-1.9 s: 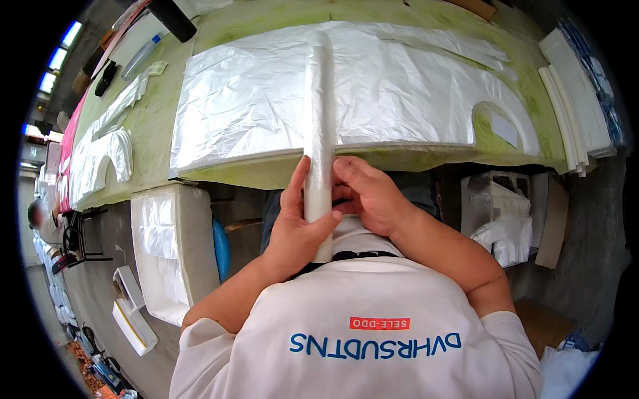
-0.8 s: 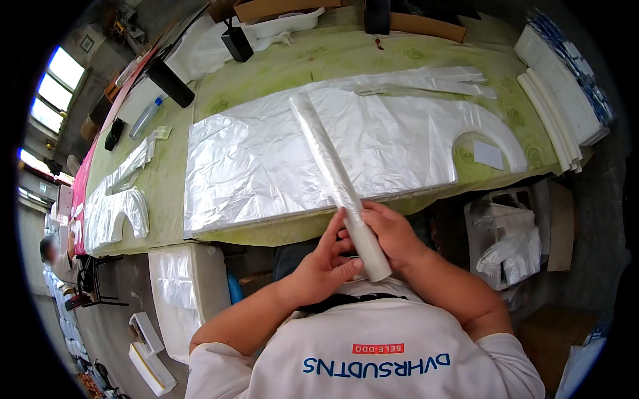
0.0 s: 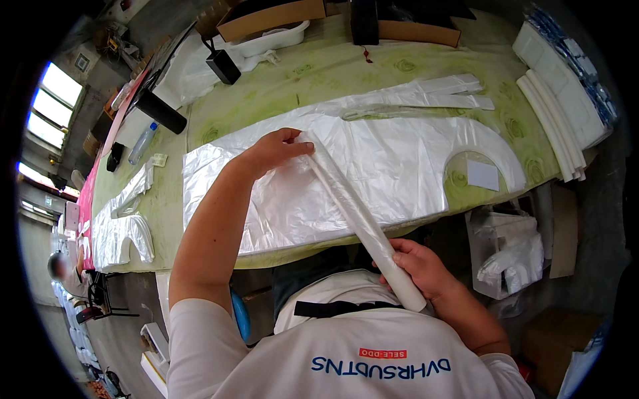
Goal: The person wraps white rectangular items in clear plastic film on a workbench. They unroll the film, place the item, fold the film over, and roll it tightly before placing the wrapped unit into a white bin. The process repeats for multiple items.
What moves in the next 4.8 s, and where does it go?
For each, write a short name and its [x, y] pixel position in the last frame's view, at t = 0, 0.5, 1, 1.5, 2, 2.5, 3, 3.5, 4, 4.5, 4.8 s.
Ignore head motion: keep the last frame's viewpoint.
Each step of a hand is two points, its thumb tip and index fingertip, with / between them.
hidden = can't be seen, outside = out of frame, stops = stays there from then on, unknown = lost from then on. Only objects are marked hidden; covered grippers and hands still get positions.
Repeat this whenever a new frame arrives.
cream-white rolling tube: [361, 217] [359, 213] [359, 214] [355, 211] [424, 290] [421, 227] [356, 131] [370, 128] stops
thin translucent plastic sheet: [352, 203] [350, 200] [351, 202] [347, 200] [338, 184] [332, 178] [334, 194] [333, 216] [326, 194] [327, 190] [344, 217]
left hand: [308, 142]/[301, 136] [306, 143]/[300, 146] [300, 130]/[303, 141] [296, 137]/[296, 139] [299, 130]/[293, 130] [347, 230]/[350, 190] [330, 243]/[356, 223] [334, 271]/[358, 245] [319, 230]/[297, 185] [345, 230]/[330, 177] [340, 262]/[350, 216]
right hand: [393, 255]/[380, 246] [388, 251]/[378, 239] [392, 251]/[380, 236] [384, 256]/[378, 247] [457, 343]/[456, 321] [464, 290]/[469, 258] [416, 158]/[411, 131] [370, 247]/[353, 234] [343, 206]/[350, 203] [341, 205]/[348, 191] [357, 253]/[356, 240]

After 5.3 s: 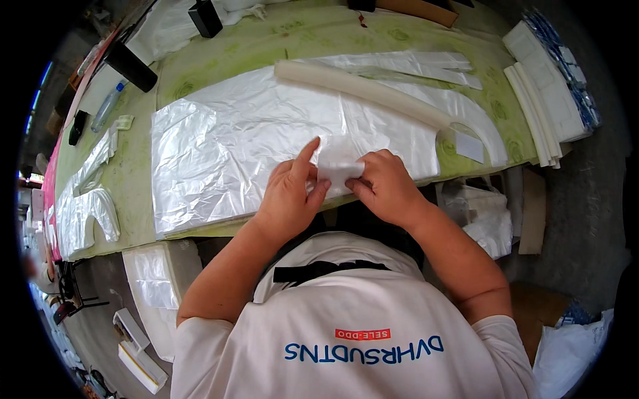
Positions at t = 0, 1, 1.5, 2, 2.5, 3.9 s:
thin translucent plastic sheet: [338, 163] [330, 156] [332, 237] [331, 232] [237, 262] [193, 333]
left hand: [321, 188]/[317, 145] [336, 234]/[335, 219] [330, 227]/[332, 215] [322, 241]/[325, 237] [224, 277]/[221, 272] [204, 337]/[196, 331]
right hand: [354, 186]/[358, 180] [345, 167]/[341, 145] [340, 229]/[342, 211] [343, 220]/[342, 212] [341, 209]/[337, 202] [339, 214]/[334, 210]

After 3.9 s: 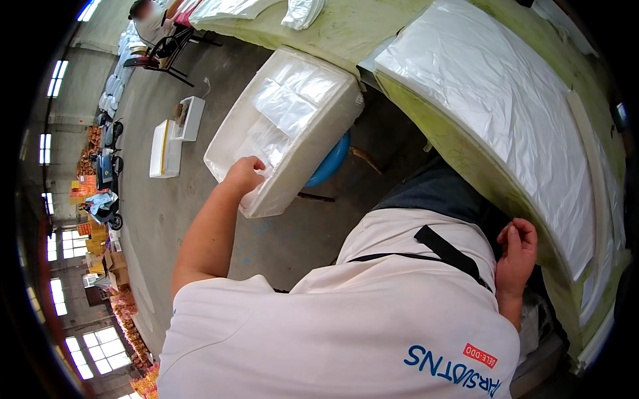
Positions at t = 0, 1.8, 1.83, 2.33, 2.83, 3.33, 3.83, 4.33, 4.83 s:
cream-white rolling tube: [596, 175] [595, 178] [594, 179] [601, 208] [580, 198] [593, 212] stops
thin translucent plastic sheet: [519, 130] [519, 130] [519, 130] [519, 130] [519, 130] [549, 171] [553, 169] [544, 160] [545, 158]
left hand: [265, 181]/[262, 170] [411, 99]/[422, 83] [444, 108]/[457, 93] [562, 193]/[579, 177] [548, 210]/[570, 190] [563, 252]/[570, 240] [574, 238]/[571, 231] stops
right hand: [513, 228]/[513, 221] [585, 261]/[599, 241] [584, 261]/[597, 241] [555, 269]/[561, 256] [516, 254]/[517, 234] [531, 269]/[534, 257] [566, 282]/[577, 280] [566, 254]/[577, 255] [565, 262]/[577, 259]

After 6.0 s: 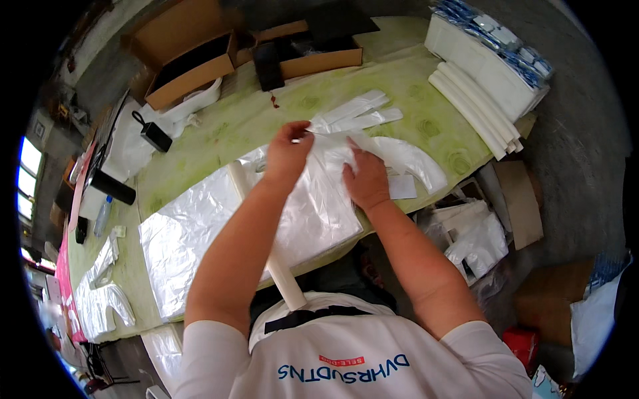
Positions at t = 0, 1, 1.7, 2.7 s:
cream-white rolling tube: [263, 234] [244, 241] [211, 258] [208, 252]
thin translucent plastic sheet: [295, 204] [250, 226] [229, 237] [223, 232]
left hand: [311, 137]/[305, 126] [258, 253]/[248, 229] [252, 247]/[242, 230] [247, 263]/[243, 237]
right hand: [348, 169]/[349, 141] [315, 265]/[306, 253] [278, 253]/[268, 235] [399, 121]/[408, 87]

